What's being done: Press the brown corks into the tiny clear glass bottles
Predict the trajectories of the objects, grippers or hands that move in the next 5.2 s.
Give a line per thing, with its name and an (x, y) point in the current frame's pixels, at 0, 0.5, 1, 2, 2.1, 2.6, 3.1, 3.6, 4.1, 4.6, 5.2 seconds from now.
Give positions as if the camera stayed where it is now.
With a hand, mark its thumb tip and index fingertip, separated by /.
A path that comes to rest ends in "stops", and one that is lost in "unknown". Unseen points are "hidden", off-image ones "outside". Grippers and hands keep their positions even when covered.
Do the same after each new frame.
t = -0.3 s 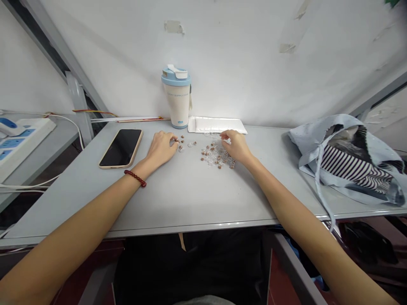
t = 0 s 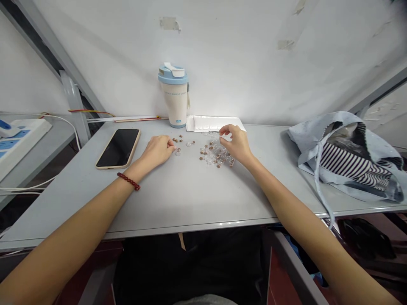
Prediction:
tiny clear glass bottle: (221, 136) (202, 149) (204, 153) hidden hidden hidden hidden hidden hidden hidden hidden
small brown cork: (174, 147) (198, 148) (201, 152) hidden hidden hidden hidden hidden hidden hidden hidden
tiny clear glass bottle: hidden hidden hidden hidden hidden hidden hidden (222, 143) (205, 150) stops
small brown cork: hidden hidden hidden hidden hidden (180, 142) (181, 142) (192, 143) (201, 149) stops
left hand: (175, 147)/(172, 150) (201, 149)/(197, 150) (207, 152)/(202, 153) (173, 140)/(176, 135) (177, 141)/(180, 136) (179, 143)/(182, 144) (181, 143)/(183, 144) (192, 145)/(194, 146) (204, 149)/(201, 150) stops
right hand: (223, 140)/(220, 136) (204, 150)/(205, 147) (201, 152)/(203, 152) (218, 141)/(209, 139) (218, 141)/(209, 140) (222, 143)/(214, 142) (226, 143)/(219, 141) (224, 145)/(223, 146) (206, 151)/(206, 149) (207, 150)/(206, 154) (206, 152)/(205, 146)

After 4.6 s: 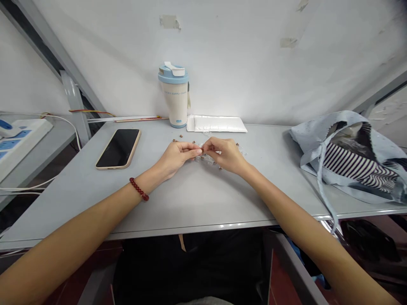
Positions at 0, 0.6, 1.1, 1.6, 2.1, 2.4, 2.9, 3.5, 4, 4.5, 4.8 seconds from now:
tiny clear glass bottle: (203, 151) (204, 149) (206, 155) (200, 191) (208, 191) (203, 177) (207, 159) hidden hidden hidden hidden
small brown cork: (201, 151) (201, 148) (203, 171) (205, 196) (211, 195) (205, 178) (206, 157) hidden hidden hidden hidden
small brown cork: hidden hidden hidden hidden hidden hidden hidden hidden (179, 139) (191, 144) (180, 137)
left hand: (204, 151)/(202, 151) (203, 149)/(202, 150) (213, 157)/(210, 162) (201, 148)/(202, 156) (210, 198)/(205, 201) (201, 182)/(196, 184) (206, 160)/(200, 168) (178, 143)/(181, 144) (180, 140)/(182, 142) (194, 145)/(188, 147) (182, 136)/(178, 138)
right hand: (208, 150)/(206, 154) (206, 152)/(206, 146) (204, 154)/(193, 146) (206, 148)/(197, 146) (209, 146)/(205, 149) (203, 156)/(203, 161) (201, 153)/(200, 166) (217, 134)/(211, 132) (218, 140)/(214, 142) (205, 142)/(203, 139) (199, 142)/(194, 140)

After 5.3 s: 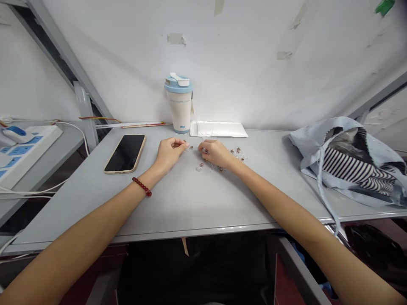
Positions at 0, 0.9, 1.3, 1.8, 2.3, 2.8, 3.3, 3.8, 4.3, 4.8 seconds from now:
small brown cork: hidden hidden hidden hidden (178, 150) (178, 150) (180, 147) (189, 144) (194, 146) (193, 148)
left hand: (190, 144)/(186, 146) (196, 149)/(193, 154) (196, 142)/(193, 150) (197, 140)/(199, 152) (174, 135)/(174, 140) (180, 154)/(180, 154) (179, 151)/(182, 150) (191, 143)/(189, 144) (196, 146)/(198, 148) (200, 152)/(198, 149)
right hand: (206, 153)/(199, 154) (197, 149)/(201, 156) (195, 149)/(204, 151) (192, 148)/(208, 151) (199, 151)/(203, 150) (224, 142)/(217, 140) (205, 143)/(199, 145) (203, 148)/(203, 144) (197, 150)/(205, 143) (196, 148)/(208, 144)

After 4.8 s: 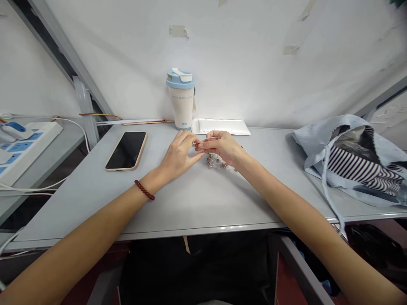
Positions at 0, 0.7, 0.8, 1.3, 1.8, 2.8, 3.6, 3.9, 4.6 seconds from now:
tiny clear glass bottle: (197, 147) (227, 127) (235, 124) (246, 142) hidden hidden hidden hidden hidden
left hand: (202, 150)/(200, 147) (182, 143)/(188, 144) (181, 142)/(186, 143) (181, 142)/(181, 144) (183, 141)/(183, 141) (188, 143)/(186, 143) (185, 142)/(188, 142) (189, 143)/(189, 145) (195, 148)/(194, 147)
right hand: (199, 146)/(210, 142) (228, 130)/(228, 128) (236, 125)/(237, 123) (249, 145)/(246, 145) (249, 153)/(242, 151) (239, 157)/(234, 160) (237, 152)/(222, 154) (236, 148)/(224, 149) (228, 154)/(214, 158)

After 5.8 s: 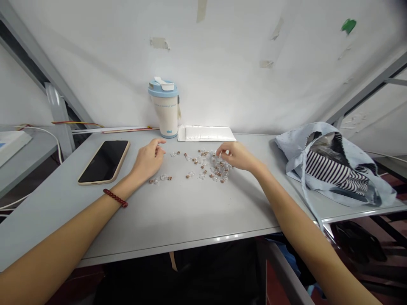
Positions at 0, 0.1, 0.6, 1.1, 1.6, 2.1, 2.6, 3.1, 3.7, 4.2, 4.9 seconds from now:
tiny clear glass bottle: hidden hidden hidden hidden hidden hidden hidden hidden (230, 172) (230, 174) (239, 179)
left hand: (160, 149)/(165, 143) (159, 149)/(166, 144) (163, 158)/(175, 154) (163, 155)/(172, 151) stops
right hand: (225, 155)/(217, 159) (218, 158)/(207, 159) (223, 153)/(208, 154) (232, 161)/(223, 168) (235, 161)/(230, 168) (239, 161)/(236, 168) (241, 163)/(232, 165) (241, 164)/(238, 166) (233, 167)/(228, 168) (233, 173)/(231, 177) (224, 155)/(220, 157)

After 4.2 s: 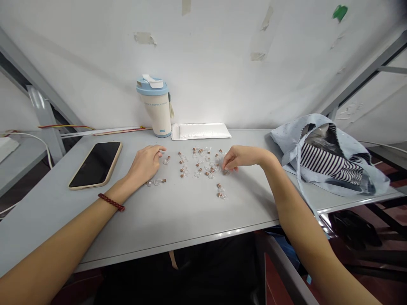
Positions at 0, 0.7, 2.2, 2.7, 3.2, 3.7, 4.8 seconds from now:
tiny clear glass bottle: (226, 171) (234, 175) stops
left hand: (159, 152)/(166, 152) (157, 154)/(165, 149) (157, 153)/(160, 153) (171, 135)/(174, 142) (185, 135)/(186, 139) (186, 136)/(189, 139) (188, 137)/(188, 137)
right hand: (228, 170)/(227, 174) (219, 152)/(215, 154) (195, 138)/(196, 125) (201, 137)/(195, 134) (195, 142)/(189, 133) stops

